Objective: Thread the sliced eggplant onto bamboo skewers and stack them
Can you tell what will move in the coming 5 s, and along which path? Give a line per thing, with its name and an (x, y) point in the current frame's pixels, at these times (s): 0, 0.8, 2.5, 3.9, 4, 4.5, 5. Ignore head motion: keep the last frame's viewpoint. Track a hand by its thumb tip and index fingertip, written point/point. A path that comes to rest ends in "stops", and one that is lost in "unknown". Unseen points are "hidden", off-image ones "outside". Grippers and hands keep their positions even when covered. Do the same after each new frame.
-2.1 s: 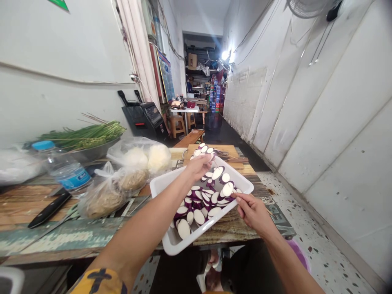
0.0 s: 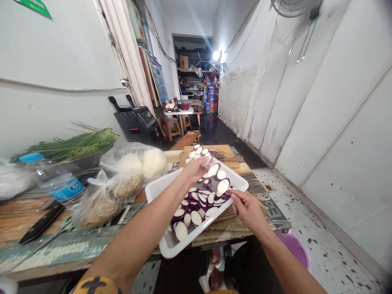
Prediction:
bamboo skewer with eggplant slices: (220, 176) (235, 154) (202, 151) stops
eggplant slice: (207, 160) (226, 143) (192, 146) stops
bamboo skewer: hidden hidden hidden hidden hidden (239, 155) (238, 208)
left hand: (209, 158)/(209, 157) (213, 166)/(212, 166) (217, 200)/(220, 197) (215, 178)/(212, 174) (214, 178)/(212, 174) (216, 172)/(213, 170) (209, 165)/(209, 163)
right hand: (232, 194)/(225, 191) (245, 173)/(240, 174) (211, 152)/(213, 155) (232, 176)/(235, 176) (230, 170)/(233, 173) (240, 161)/(236, 161) (230, 194)/(225, 190)

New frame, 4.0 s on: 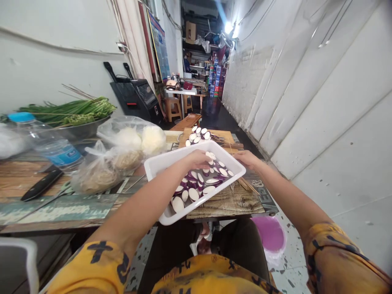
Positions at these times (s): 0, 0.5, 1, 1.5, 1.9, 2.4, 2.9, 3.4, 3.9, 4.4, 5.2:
bamboo skewer: hidden (243, 141) (234, 190) (234, 189) (234, 193) (232, 195) (232, 190) (231, 187) (233, 183) (234, 180) (240, 179)
eggplant slice: (210, 155) (213, 155) (211, 149) (213, 148) (214, 148) (216, 148) (215, 147) (217, 146) (220, 146) (224, 144) (228, 147)
left hand: (213, 161)/(211, 157) (216, 156)/(213, 153) (210, 148)/(209, 147) (211, 148)/(212, 146) (213, 149)/(213, 147) (216, 149)/(216, 147) (217, 142)/(217, 143) (218, 141)/(219, 143) (221, 140)/(223, 142) (224, 142)/(225, 140) (228, 146)/(231, 144)
right hand: (230, 156)/(232, 159) (242, 146)/(238, 146) (227, 177)/(222, 173) (227, 178)/(223, 173) (227, 177)/(223, 173) (227, 175)/(223, 171) (228, 174)/(223, 172) (230, 175)/(225, 171) (231, 173)/(225, 171) (233, 177)/(229, 170) (242, 178)/(236, 170)

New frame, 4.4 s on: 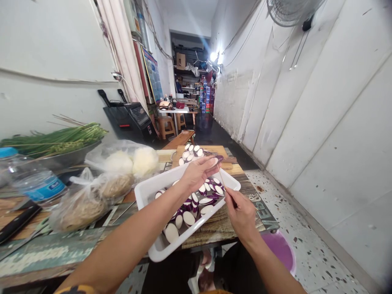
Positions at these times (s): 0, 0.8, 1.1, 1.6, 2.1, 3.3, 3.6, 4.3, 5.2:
bamboo skewer: (228, 198) (235, 196) (235, 195) (231, 199) (229, 193) (229, 206) (229, 207) (228, 207) (225, 203)
eggplant slice: (215, 162) (219, 165) (220, 165) (214, 171) (221, 183) (220, 199) (220, 200) (219, 200) (216, 195)
left hand: (215, 160)/(216, 157) (219, 164)/(222, 161) (221, 165)/(223, 162) (217, 162)/(219, 164) (206, 189)/(207, 184) (203, 163)/(204, 163) (203, 162)/(203, 162) (207, 162)/(207, 163) (209, 165)/(211, 166)
right hand: (227, 195)/(223, 188) (237, 194)/(230, 187) (236, 193)/(229, 187) (228, 193)/(223, 189) (227, 187)/(226, 194) (227, 203)/(223, 208) (227, 203)/(225, 211) (226, 203)/(225, 211) (223, 198)/(220, 203)

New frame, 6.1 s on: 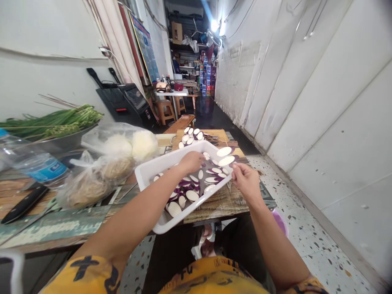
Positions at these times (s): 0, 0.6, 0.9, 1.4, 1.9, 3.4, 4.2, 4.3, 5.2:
bamboo skewer: (234, 172) (231, 181) (227, 186) (227, 188) (227, 187) (235, 175) (236, 178) (235, 178) (235, 181)
eggplant slice: (227, 161) (223, 173) (218, 181) (219, 182) (219, 181) (229, 169) (230, 169) (229, 170) (229, 172)
eggplant slice: (224, 152) (219, 163) (214, 170) (214, 172) (214, 171) (227, 159) (227, 160) (227, 161) (227, 163)
eggplant slice: hidden (205, 158) (207, 149) (204, 147) (205, 146) (225, 151) (224, 153) (223, 153) (223, 156)
eggplant slice: hidden hidden hidden hidden hidden hidden hidden (211, 165) (203, 152)
left hand: (202, 162)/(205, 160) (209, 161)/(206, 159) (208, 149)/(207, 147) (204, 147)/(204, 144) (205, 146)/(203, 144) (210, 185)/(213, 183) (218, 178)/(219, 177) (216, 170)/(217, 168) (212, 160)/(207, 153)
right hand: (233, 164)/(229, 168) (229, 176)/(227, 178) (226, 183)/(222, 187) (226, 185)/(224, 192) (226, 184)/(223, 188) (235, 171)/(232, 173) (237, 173)/(233, 175) stops

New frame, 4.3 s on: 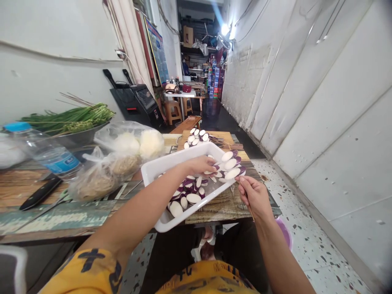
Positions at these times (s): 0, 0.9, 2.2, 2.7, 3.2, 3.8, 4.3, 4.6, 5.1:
bamboo skewer: (239, 181) (239, 185) (231, 190) (231, 190) (232, 189) (232, 185) (228, 178) (238, 163) (217, 136)
eggplant slice: (233, 173) (233, 176) (224, 184) (224, 184) (225, 182) (226, 178) (219, 173) (232, 157) (211, 133)
eggplant slice: (231, 164) (231, 166) (219, 175) (220, 174) (222, 172) (223, 169) (213, 164) (226, 149) (206, 131)
eggplant slice: (228, 156) (228, 159) (216, 167) (216, 167) (219, 165) (220, 161) (209, 158) (221, 143) (201, 128)
eggplant slice: (215, 167) (208, 153) (211, 150) (212, 151) (215, 151) (219, 153) (208, 149) (217, 137) (197, 125)
left hand: (220, 172)/(220, 170) (216, 162)/(211, 155) (211, 150)/(210, 148) (212, 151)/(212, 149) (216, 151)/(215, 150) (220, 153)/(219, 152) (213, 146)/(211, 147) (209, 146)/(211, 151) (214, 190)/(214, 187)
right hand: (241, 177)/(236, 180) (241, 180)/(237, 182) (233, 185)/(229, 189) (233, 186)/(229, 190) (234, 185)/(229, 189) (233, 181)/(229, 184) (234, 185)/(232, 181) (245, 169)/(241, 165) (222, 137)/(220, 138)

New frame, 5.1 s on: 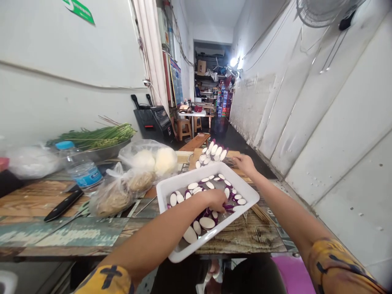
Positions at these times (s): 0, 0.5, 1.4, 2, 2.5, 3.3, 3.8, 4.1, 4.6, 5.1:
bamboo skewer: (229, 158) (221, 156) stops
eggplant slice: (224, 154) (215, 155) stops
eggplant slice: (219, 152) (210, 152) stops
bamboo skewer: hidden hidden hidden hidden (255, 177) (258, 241) (259, 239) (259, 244) (253, 233) (249, 211)
eggplant slice: hidden hidden hidden hidden (228, 191) (229, 179) (231, 179) (233, 180) (241, 189) (236, 181)
left hand: (225, 214)/(225, 211) (226, 218)/(226, 213) (227, 185)/(229, 181) (235, 202)/(239, 199) (231, 198)/(234, 193) (229, 178)/(229, 178) (231, 178)/(230, 179) (233, 179)/(234, 180) (240, 187)/(240, 187) (240, 182)/(240, 182)

